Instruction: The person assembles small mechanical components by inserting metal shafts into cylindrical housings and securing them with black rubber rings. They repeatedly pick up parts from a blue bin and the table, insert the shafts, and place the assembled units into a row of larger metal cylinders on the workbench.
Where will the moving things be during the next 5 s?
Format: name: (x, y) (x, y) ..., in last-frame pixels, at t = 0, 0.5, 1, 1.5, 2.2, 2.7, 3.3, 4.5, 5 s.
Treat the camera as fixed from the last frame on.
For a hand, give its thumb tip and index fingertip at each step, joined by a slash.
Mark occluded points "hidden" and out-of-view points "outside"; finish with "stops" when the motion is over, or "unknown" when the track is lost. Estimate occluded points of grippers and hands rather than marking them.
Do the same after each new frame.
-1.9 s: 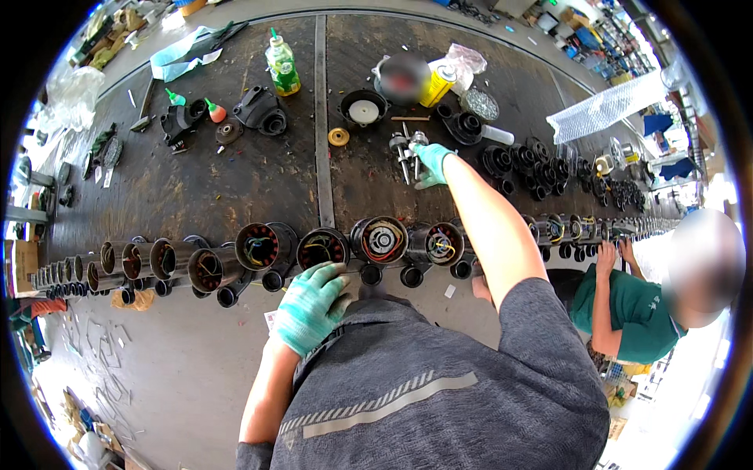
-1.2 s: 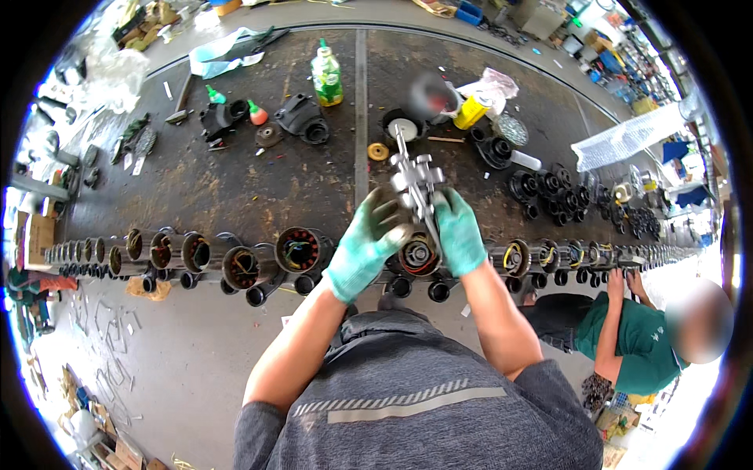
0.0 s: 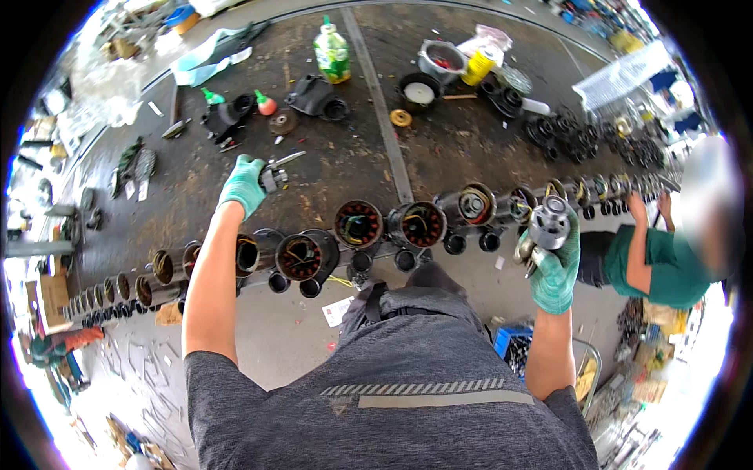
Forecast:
metal rotor shaft with bearings: (549, 223) (535, 259) (529, 262) (518, 261) (493, 238) (435, 226) (434, 223) (425, 225) (425, 225)
metal rotor shaft with bearings: (275, 173) (283, 168) (283, 168) (283, 168) (283, 168) (283, 168) (283, 168) (291, 167) (292, 144)
metal rotor shaft with bearings: (269, 182) (268, 175) (268, 175) (268, 175) (268, 175) (268, 175) (268, 175) (288, 178) (290, 173)
left hand: (264, 181)/(264, 167) (415, 225)/(428, 186) (407, 213)/(416, 201) (405, 207)/(416, 198) (398, 208)/(411, 210) (405, 205)/(418, 205) (412, 205)/(422, 204) (279, 185)/(284, 156) (290, 157)/(302, 151)
right hand: (537, 249)/(555, 199) (515, 276)/(522, 237) (506, 282)/(516, 247) (492, 278)/(509, 248) (481, 254)/(499, 226) (426, 238)/(435, 210) (430, 233)/(435, 211) (457, 242)/(460, 219) (379, 249)/(385, 219)

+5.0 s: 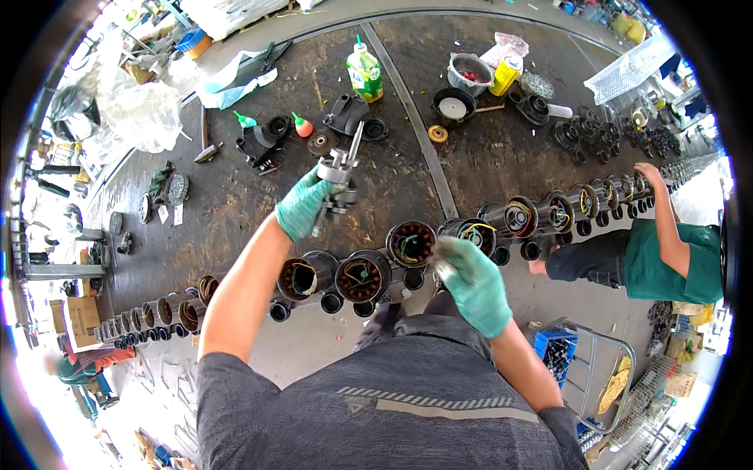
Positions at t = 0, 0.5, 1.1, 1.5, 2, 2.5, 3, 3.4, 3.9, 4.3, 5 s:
metal rotor shaft with bearings: (338, 169) (389, 258) (524, 267) (534, 284) (509, 291) (446, 248) (426, 242) (439, 247) (418, 239) (412, 241) (413, 249)
metal rotor shaft with bearings: (340, 199) (372, 269) (287, 213) (297, 216) (307, 218) stops
left hand: (338, 183)/(348, 176) (382, 286)/(370, 225) (282, 230)/(274, 218) (343, 210)/(339, 182) (404, 227)/(411, 214) (393, 239)/(390, 230) (403, 234)/(403, 228) (404, 235)/(402, 229) (394, 247)/(387, 240) stops
right hand: (438, 267)/(441, 238) (377, 296)/(376, 244) (517, 297)/(512, 260) (525, 309)/(537, 271) (503, 311)/(510, 274) (452, 266)/(450, 230) (432, 255)/(428, 225) (441, 262)/(440, 226) (425, 248)/(416, 221) (424, 253)/(408, 230) (420, 267)/(406, 231)

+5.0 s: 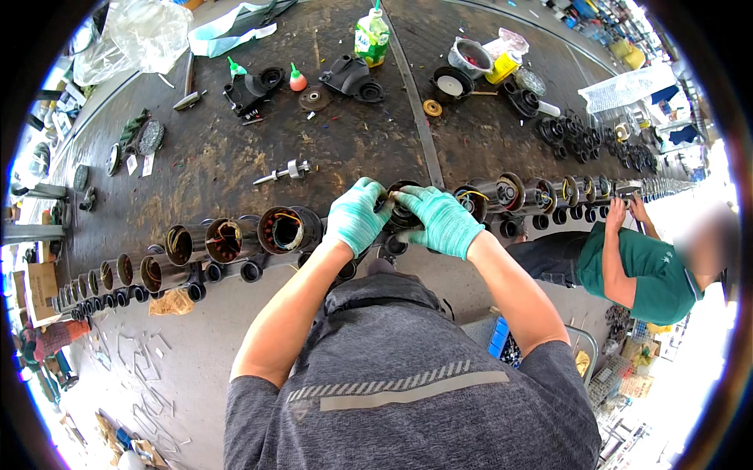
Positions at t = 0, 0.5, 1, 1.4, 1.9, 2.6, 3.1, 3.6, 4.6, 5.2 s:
metal rotor shaft with bearings: (289, 172) (289, 172) (289, 172) (289, 172) (289, 172) (289, 172) (289, 172) (302, 168) (433, 211) (432, 211)
left hand: (387, 204)/(381, 195) (388, 202)/(382, 192) (388, 214)/(382, 203) (388, 216)/(381, 202) (388, 218)/(383, 206) (381, 220)/(380, 192) (360, 250)/(368, 200) (302, 273)/(296, 241) (358, 238)/(338, 227) (345, 229)/(340, 225)
right hand: (408, 228)/(396, 191) (403, 171)/(408, 156) (385, 180)/(388, 178) (385, 184)/(388, 180) (394, 175)/(404, 191) (399, 208)/(409, 179) (407, 238)/(397, 190) (321, 174)/(323, 157) (442, 227)/(451, 207) (439, 229)/(449, 207)

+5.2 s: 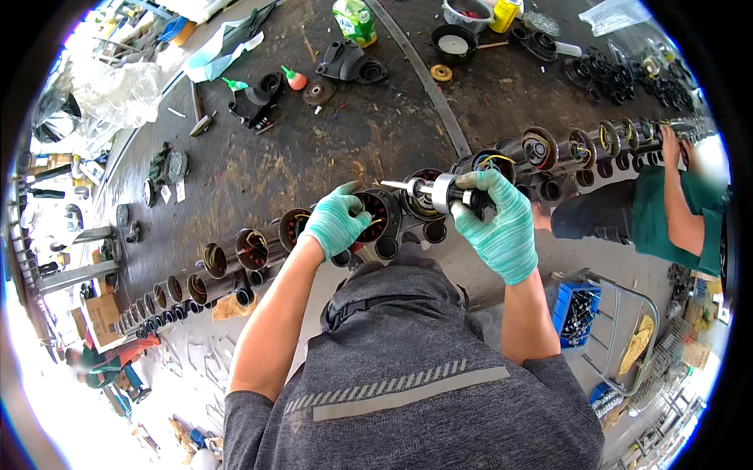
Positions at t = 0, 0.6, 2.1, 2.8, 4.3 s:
metal rotor shaft with bearings: (440, 192) (375, 219) hidden hidden hidden
gray platform cart with tubular handle: (588, 329) (588, 329) (588, 329) (588, 329) (459, 444)
blue plastic bin: (578, 315) (578, 315) (578, 315) (578, 315) (502, 392)
left hand: (368, 219)/(364, 216) (343, 203)/(362, 201) (448, 234)/(454, 212) (650, 285)/(656, 281) (593, 351)/(593, 340)
right hand: (456, 209)/(461, 183) (379, 225)/(382, 206) (410, 385)/(405, 384) (393, 368)/(392, 365) (555, 366)/(552, 366)

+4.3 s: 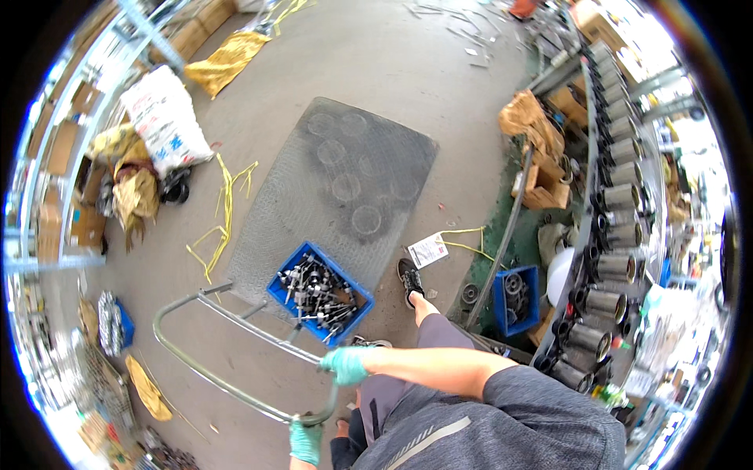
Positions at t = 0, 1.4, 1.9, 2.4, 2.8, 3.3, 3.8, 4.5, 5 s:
gray platform cart with tubular handle: (329, 217) (404, 64) (366, 44) (357, 40) (359, 44) (360, 46) (357, 45) (357, 49) (357, 53)
blue plastic bin: (320, 294) (429, 90) (372, 61) (366, 80) stops
bunch of metal rotor shafts: hidden hidden hidden (375, 90) (376, 100) (377, 105) (375, 102) (377, 105) (377, 96)
left hand: (295, 414)/(302, 413) (383, 83)/(378, 74) (349, 29)/(334, 37) (340, 37)/(329, 34) (337, 47)/(323, 52) (339, 47)/(329, 51) (345, 46)/(329, 50) stops
right hand: (335, 380)/(322, 370) (489, 98)/(485, 92) (372, 62)/(378, 60) (394, 93)/(385, 87) (381, 104)/(382, 97) (381, 102)/(387, 103) (370, 96)/(384, 107) (385, 114)/(391, 115) (382, 106)/(388, 107)

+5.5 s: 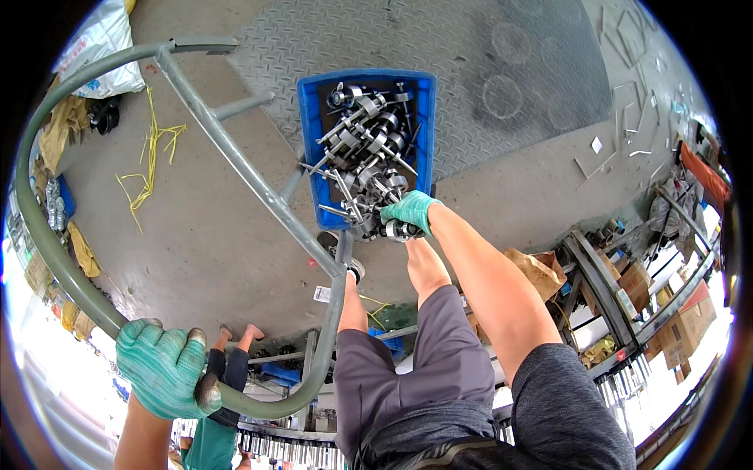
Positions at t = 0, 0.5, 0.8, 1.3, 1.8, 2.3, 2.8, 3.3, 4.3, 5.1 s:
gray platform cart with tubular handle: (406, 88) (411, 88) (433, 75) (530, 125) (530, 125) (530, 125) (530, 125) (530, 125) hidden hidden
bunch of metal rotor shafts: (371, 207) (391, 224) (435, 265) (538, 468) outside (456, 441) stops
metal rotor shaft with bearings: hidden hidden hidden hidden (524, 425) (524, 391) stops
metal rotor shaft with bearings: hidden hidden hidden hidden hidden hidden (431, 425) outside outside outside
left hand: (215, 372)/(195, 341) (206, 371)/(194, 335) (207, 348)/(193, 316) (180, 212)/(171, 186) (499, 283)/(495, 269) (499, 375)/(498, 364) (490, 332)/(486, 325) (487, 415)/(486, 402) outside (356, 460)/(356, 459)
right hand: (379, 216)/(389, 225) (407, 248)/(412, 243) (441, 296)/(434, 276) (507, 455)/(504, 451) outside (450, 433)/(442, 428) (414, 432)/(424, 424) outside outside outside

